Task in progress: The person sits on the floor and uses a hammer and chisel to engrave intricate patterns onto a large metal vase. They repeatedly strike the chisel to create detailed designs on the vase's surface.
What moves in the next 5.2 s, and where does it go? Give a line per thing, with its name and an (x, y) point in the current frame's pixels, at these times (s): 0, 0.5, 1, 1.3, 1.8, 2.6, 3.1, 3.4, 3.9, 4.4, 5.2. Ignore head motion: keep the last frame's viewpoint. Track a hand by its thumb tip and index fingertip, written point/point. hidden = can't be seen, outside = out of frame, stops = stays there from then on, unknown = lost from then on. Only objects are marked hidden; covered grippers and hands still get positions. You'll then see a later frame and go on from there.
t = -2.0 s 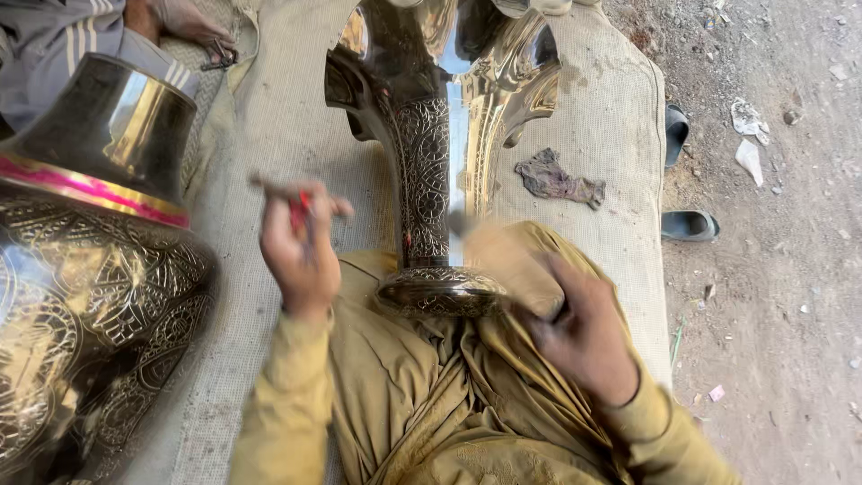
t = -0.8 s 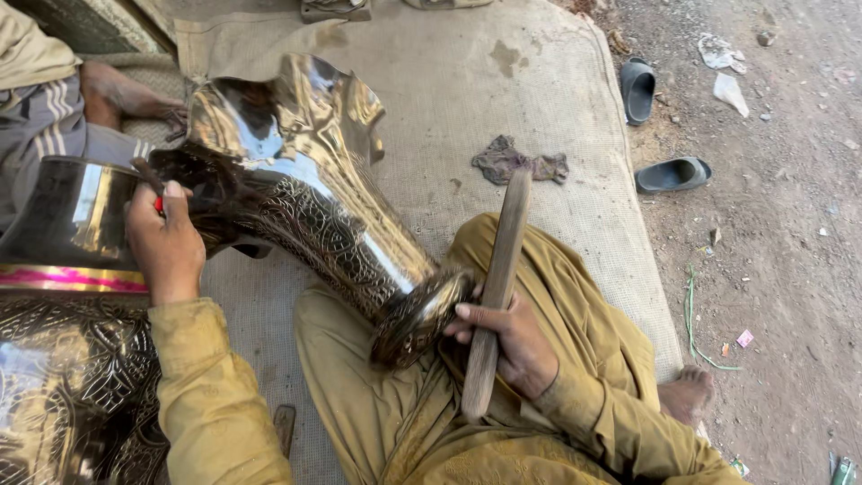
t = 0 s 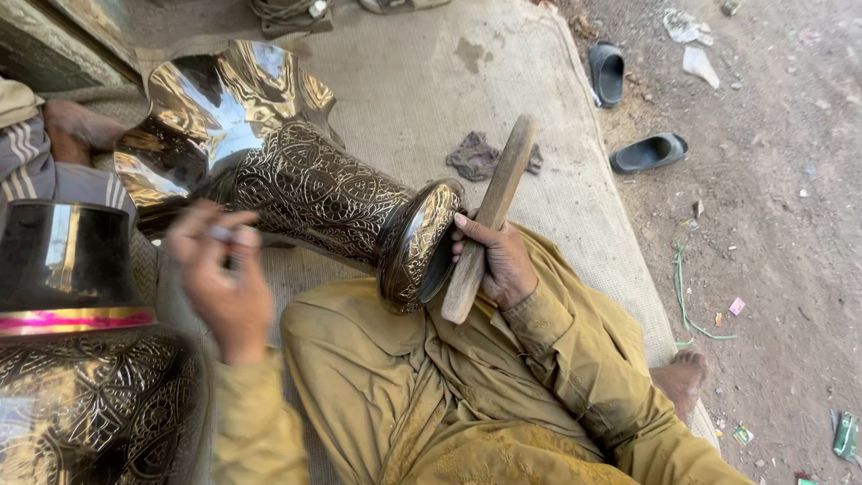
engraved metal vase with fluted rim: (285, 178) (268, 213) (261, 213) (284, 187) (314, 183) (279, 226) stops
small chisel with red band: (222, 234) (354, 261) (371, 229) (369, 205) (374, 233) (359, 302) (403, 297) (412, 302) (419, 313) (434, 324) (406, 322)
wooden mallet stick: (489, 220) (476, 254) (456, 274) (442, 294) (451, 310) (498, 292) (550, 260) (547, 278) (572, 320) (577, 322) (548, 303)
left hand: (252, 229)/(252, 223) (380, 259)/(362, 237) (392, 227)/(378, 207) (395, 210)/(391, 189) (399, 238)/(393, 216) (391, 303)/(366, 278) (423, 304)/(413, 265) (412, 307)/(427, 267) (429, 319)/(446, 278) (431, 330)/(470, 306) (410, 319)/(421, 289)
right hand: (460, 221)/(463, 221) (457, 283)/(468, 244) (416, 316)/(421, 278) (388, 323)/(395, 295) (396, 339)/(407, 296) (473, 344)/(483, 280) (570, 307)/(570, 240) (595, 317)/(571, 258) (583, 337)/(588, 294) (583, 338)/(597, 305) (578, 320)/(556, 284)

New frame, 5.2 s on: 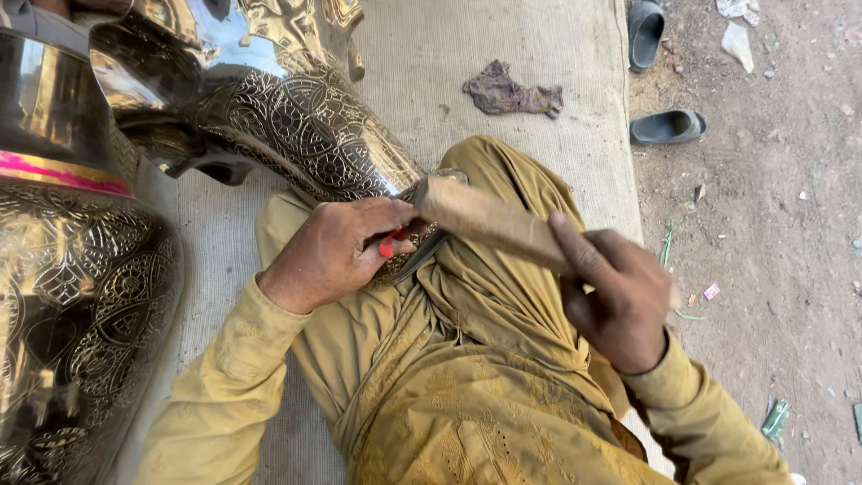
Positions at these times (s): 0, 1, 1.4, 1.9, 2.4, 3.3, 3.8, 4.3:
small chisel with red band: (396, 238) (387, 249) (391, 237) (401, 237) (408, 242) (427, 261) (421, 272) (342, 278)
wooden mallet stick: (541, 242) (537, 262) (524, 241) (559, 264) (533, 254) (596, 290) (540, 289) (479, 176)
left hand: (400, 237)/(417, 208) (402, 255)/(401, 228) (404, 247)/(413, 211) (398, 242)/(425, 209) (403, 245)/(436, 220) (408, 256)/(455, 253) (407, 260)/(450, 265) (356, 260)/(347, 258)
right hand: (566, 266)/(554, 221) (561, 276)/(561, 230) (547, 281)/(541, 221) (561, 271)/(589, 231) (560, 282)/(566, 235) (570, 279)/(590, 278) (555, 288)/(566, 267) (471, 230)/(484, 175)

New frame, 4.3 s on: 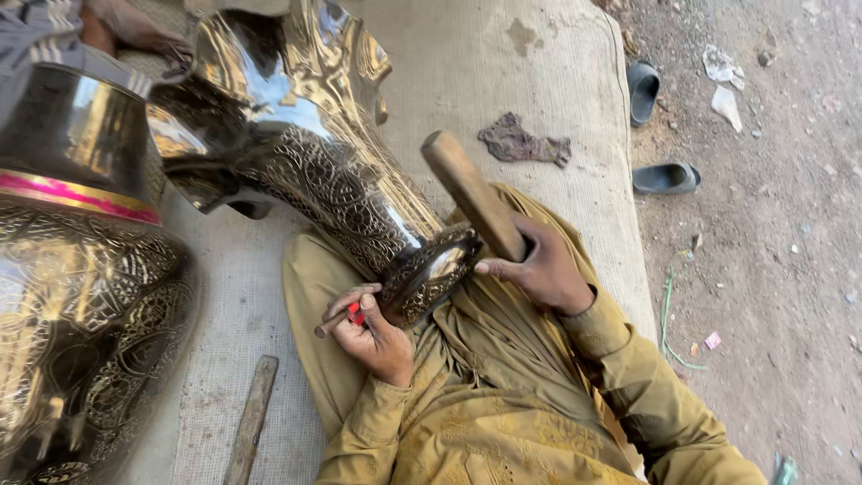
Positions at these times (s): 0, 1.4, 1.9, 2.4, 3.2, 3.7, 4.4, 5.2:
engraved metal vase with fluted rim: (312, 159) (341, 119) stops
small chisel with red band: (352, 313) (355, 269) (382, 252) (374, 267) (369, 272) (365, 274) (398, 256) (380, 260)
wooden mallet stick: (490, 218) (538, 259) (552, 228) (548, 254) (557, 288) (529, 241) (558, 252) (538, 253)
left hand: (367, 295)/(358, 292) (381, 265)/(353, 260) (402, 265)/(388, 239) (394, 268)/(374, 253) (380, 285)/(362, 269) (386, 269)/(362, 260) (414, 262)/(404, 238) (401, 266)/(384, 252)
right hand: (481, 269)/(495, 217) (548, 287)/(521, 226) (570, 247)/(538, 193) (558, 269)/(504, 218) (520, 306)/(475, 256) (547, 263)/(519, 206) (588, 288)/(565, 222) (561, 291)/(550, 226)

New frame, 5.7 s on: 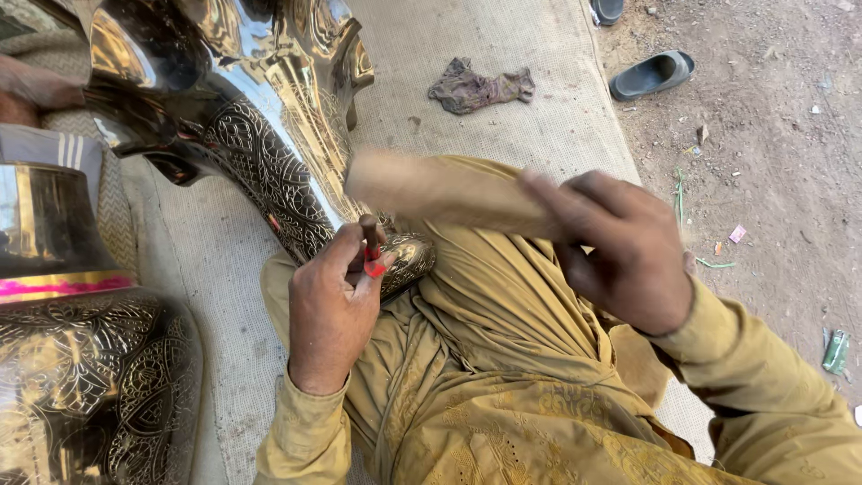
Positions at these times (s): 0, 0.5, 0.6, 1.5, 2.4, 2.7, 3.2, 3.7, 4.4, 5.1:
small chisel with red band: (372, 253) (387, 270) (385, 273) hidden hidden hidden (409, 267) (342, 278) (350, 298) (356, 301)
wooden mallet stick: (519, 205) (528, 230) (525, 229) (547, 284) (530, 259) (505, 243) (569, 243) (531, 215) (539, 281) (532, 290)
left hand: (391, 254)/(374, 233) (394, 266)/(395, 241) (394, 267)/(389, 244) (381, 293)/(364, 289) (380, 281)/(361, 271) (378, 274)/(362, 256) (397, 266)/(414, 236) (368, 270)/(343, 276) (366, 287)/(327, 287) (370, 282)/(335, 293)
right hand: (566, 236)/(528, 175) (562, 246)/(522, 207) (564, 248)/(538, 196) (525, 288)/(450, 266) (531, 258)/(489, 250) (564, 258)/(524, 211) (573, 248)/(577, 206) (535, 235)/(487, 197) (445, 310)/(380, 302) (457, 325)/(401, 325)

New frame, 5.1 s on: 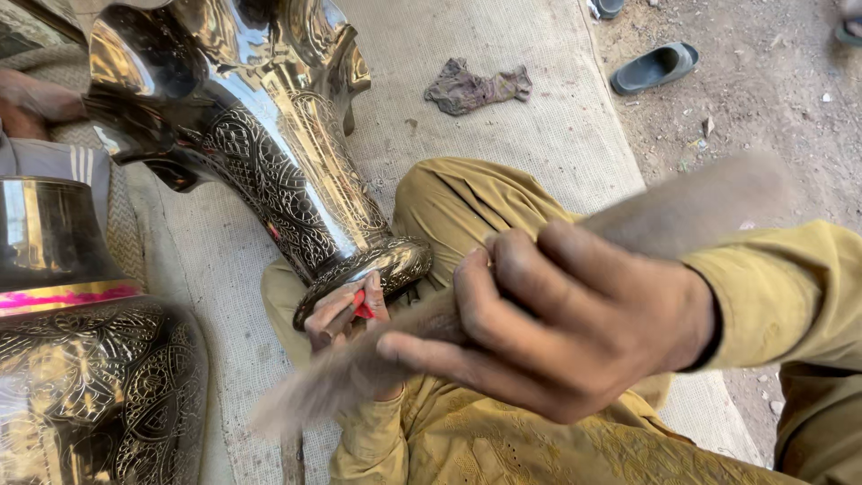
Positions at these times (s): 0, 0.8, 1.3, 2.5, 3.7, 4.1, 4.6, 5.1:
small chisel with red band: (357, 304) (368, 258) (374, 262) (364, 301) (362, 271) (370, 261) (365, 273) (361, 282)
wooden mallet stick: (523, 294) (536, 194) (481, 197) (537, 281) (519, 211) (489, 206) (520, 267) (487, 271)
left hand: (370, 285)/(336, 297) (391, 256)/(365, 243) (393, 259)/(375, 248) (383, 285)/(355, 288) (380, 263)/(358, 253) (388, 263)/(362, 248) (390, 293)/(359, 296) (378, 291)/(353, 286)
right hand: (449, 329)/(391, 331) (542, 192)/(470, 172) (549, 213)/(497, 164) (488, 282)/(420, 281) (515, 217)/(461, 189) (532, 214)/(481, 172) (497, 266)/(438, 266) (488, 264)/(427, 250)

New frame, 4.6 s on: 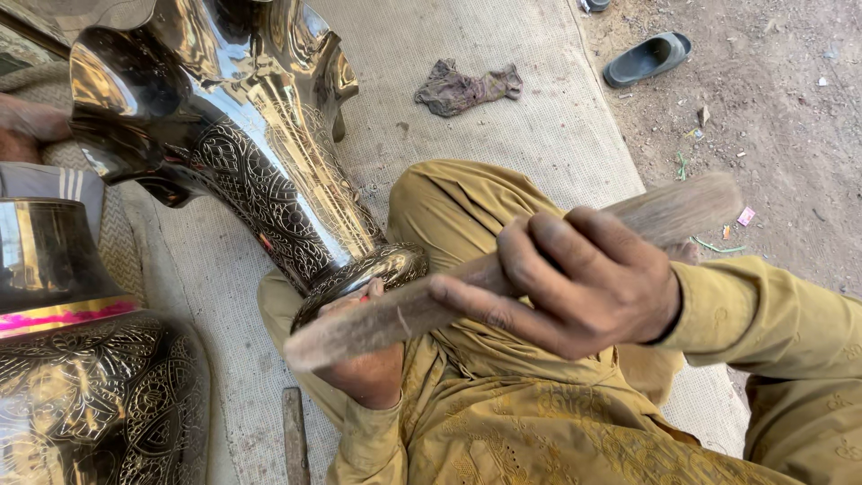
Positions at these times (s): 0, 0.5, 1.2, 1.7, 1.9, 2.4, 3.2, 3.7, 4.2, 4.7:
engraved metal vase with fluted rim: (256, 140) (256, 140) (256, 140) (256, 140) (256, 140) (282, 148) (309, 114) (318, 124) (330, 125) (330, 118)
small chisel with red band: (362, 279) (359, 289) (417, 232) (434, 237) (429, 235) (311, 324) (284, 225) (312, 267) (360, 282) (352, 245)
wooden mallet stick: (515, 271) (481, 276) (535, 198) (557, 239) (556, 240) (459, 213) (462, 184) (482, 229) (505, 218) (571, 212)
left hand: (388, 298)/(357, 303) (377, 297)/(351, 293) (422, 252)/(425, 223) (433, 260)/(442, 229) (430, 255)/(438, 227) (318, 317)/(318, 301) (289, 209)/(292, 201) (320, 252)/(319, 249) (367, 270)/(360, 266) (380, 247)/(360, 221)
right hand: (492, 270)/(431, 273) (483, 268)/(419, 258) (566, 240)/(550, 176) (566, 270)/(565, 220) (565, 275)/(565, 225) (461, 270)/(467, 222) (432, 233)/(457, 173) (447, 271)/(472, 217) (480, 267)/(486, 205) (564, 252)/(565, 193)

